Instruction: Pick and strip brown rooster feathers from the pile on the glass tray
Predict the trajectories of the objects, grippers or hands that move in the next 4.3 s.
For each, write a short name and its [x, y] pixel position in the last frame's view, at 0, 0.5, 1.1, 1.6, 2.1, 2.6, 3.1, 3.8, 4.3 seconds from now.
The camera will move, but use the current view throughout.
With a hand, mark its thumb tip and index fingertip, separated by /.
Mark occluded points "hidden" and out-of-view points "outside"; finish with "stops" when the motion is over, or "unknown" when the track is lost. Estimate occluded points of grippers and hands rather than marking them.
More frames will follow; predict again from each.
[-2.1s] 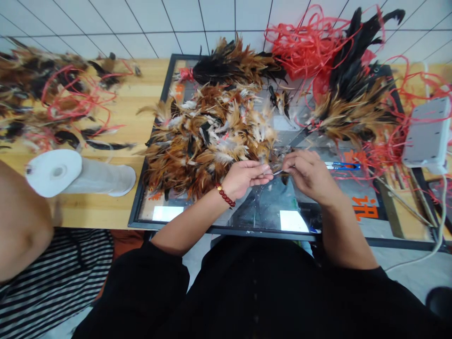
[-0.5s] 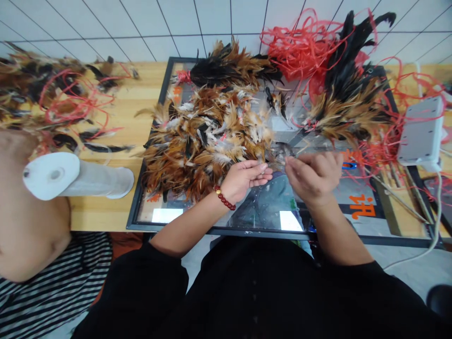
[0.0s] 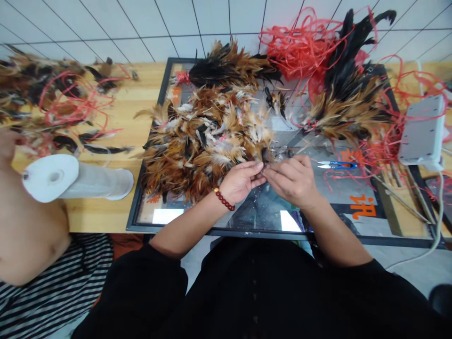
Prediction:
small bunch of brown and black feathers: [265, 156] [256, 152] [265, 158] [253, 148] [257, 151] [262, 154] [257, 149] stops
left hand: [265, 164]/[261, 165] [256, 156]/[252, 159] [267, 167]/[265, 169] [252, 150]/[249, 155] [257, 155]/[255, 159] [263, 161]/[260, 164] [257, 149]/[255, 155] [253, 151]/[253, 154] [259, 157]/[258, 161]
right hand: [271, 173]/[266, 172] [286, 164]/[284, 165] [267, 167]/[269, 170] [275, 155]/[273, 153] [272, 157]/[272, 156] [261, 164]/[266, 163] [267, 152]/[267, 151] [265, 152]/[267, 152] [272, 145]/[272, 143]

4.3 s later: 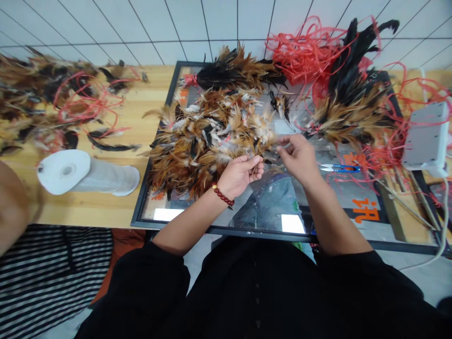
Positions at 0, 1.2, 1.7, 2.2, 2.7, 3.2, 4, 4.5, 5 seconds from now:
small dark pointed feather: hidden hidden hidden hidden hidden hidden hidden [296, 160] [276, 154]
left hand: [263, 157]/[262, 162] [263, 159]/[263, 161] [254, 151]/[254, 152] [256, 155]/[258, 157] [269, 164]/[266, 168] [259, 154]/[259, 157] [263, 157]/[262, 162] [260, 156]/[261, 158] [262, 159]/[264, 161]
right hand: [276, 146]/[276, 144] [272, 144]/[270, 144] [274, 148]/[275, 150] [260, 157]/[261, 157] [263, 163]/[271, 157] [287, 148]/[283, 144] [259, 158]/[262, 160] [302, 154]/[300, 153] [278, 148]/[283, 151]

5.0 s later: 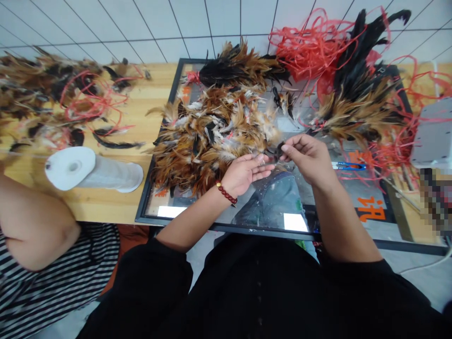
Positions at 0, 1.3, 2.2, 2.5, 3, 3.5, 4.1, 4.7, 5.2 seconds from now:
right hand: [281, 145]/[286, 148] [285, 145]/[284, 146] [272, 156]/[276, 156] [263, 160]/[267, 159] [289, 166]/[283, 164] [286, 152]/[289, 157] [267, 153]/[270, 157] [267, 152]/[270, 155] [268, 152]/[268, 150]

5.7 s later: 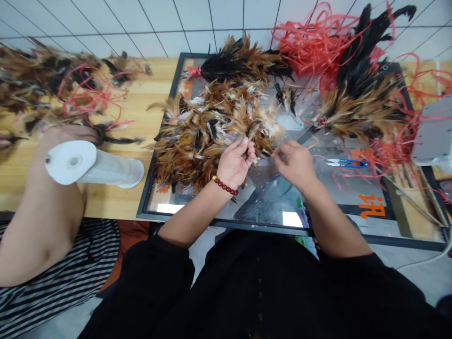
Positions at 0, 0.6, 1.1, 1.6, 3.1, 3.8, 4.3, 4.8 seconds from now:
small bunch of brown and black feathers: [249, 134] [251, 133] [252, 135] [265, 146] [271, 160] [254, 138] [257, 139] [264, 151]
left hand: [249, 139]/[248, 142] [252, 138]/[249, 142] [252, 141]/[250, 144] [270, 153]/[267, 159] [270, 161]/[278, 168] [250, 138]/[252, 140] [253, 139]/[255, 142] [265, 154]/[266, 160]
right hand: [275, 155]/[273, 157] [270, 132]/[279, 117] [302, 141]/[305, 137] [268, 149]/[270, 151] [270, 161]/[272, 157] [281, 160]/[281, 162] [281, 147]/[279, 145] [281, 153]/[272, 151]

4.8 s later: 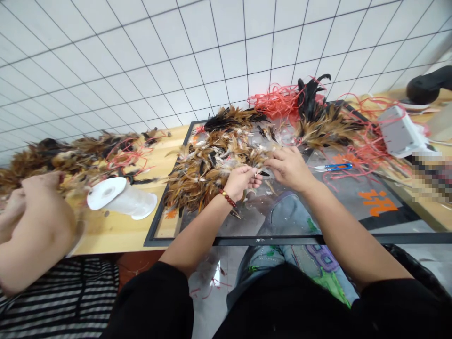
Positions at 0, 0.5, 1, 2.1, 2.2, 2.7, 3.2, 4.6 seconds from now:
small bunch of brown and black feathers: [255, 167] [251, 159] [246, 156] [252, 160] stops
left hand: [257, 169]/[258, 173] [255, 162]/[254, 165] [249, 157]/[249, 162] [253, 162]/[254, 165] [252, 161]/[254, 164] [253, 165]/[255, 166] [251, 166]/[252, 164] [256, 167]/[256, 167]
right hand: [269, 165]/[263, 166] [294, 146]/[291, 146] [281, 154]/[275, 153] [269, 159]/[262, 157] [266, 164]/[258, 152] [263, 165]/[259, 163] [265, 164]/[261, 160] [265, 168]/[257, 170]

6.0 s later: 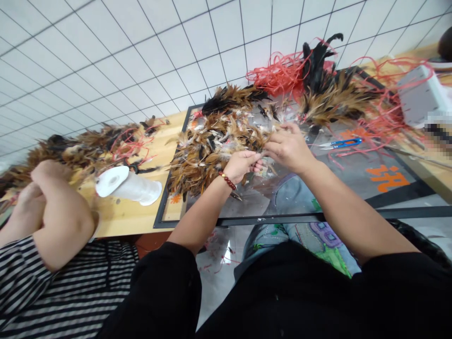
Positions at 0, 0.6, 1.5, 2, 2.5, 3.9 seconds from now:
small bunch of brown and black feathers: [257, 148] [257, 144] [245, 132] [236, 131] [239, 132] [255, 138]
long golden-brown feather: hidden [281, 138] [245, 115] [228, 118] [239, 117] [263, 123]
dark-tipped brown feather: hidden hidden hidden [266, 138] [293, 121] [273, 135]
left hand: [263, 154]/[261, 159] [265, 148]/[262, 155] [253, 139]/[253, 143] [242, 134]/[242, 138] [250, 137]/[251, 140] [266, 148]/[263, 154]
right hand: [268, 145]/[264, 148] [258, 147]/[261, 148] [266, 138]/[267, 143] [272, 132]/[270, 135] [298, 112]/[284, 123] [272, 133]/[277, 135]

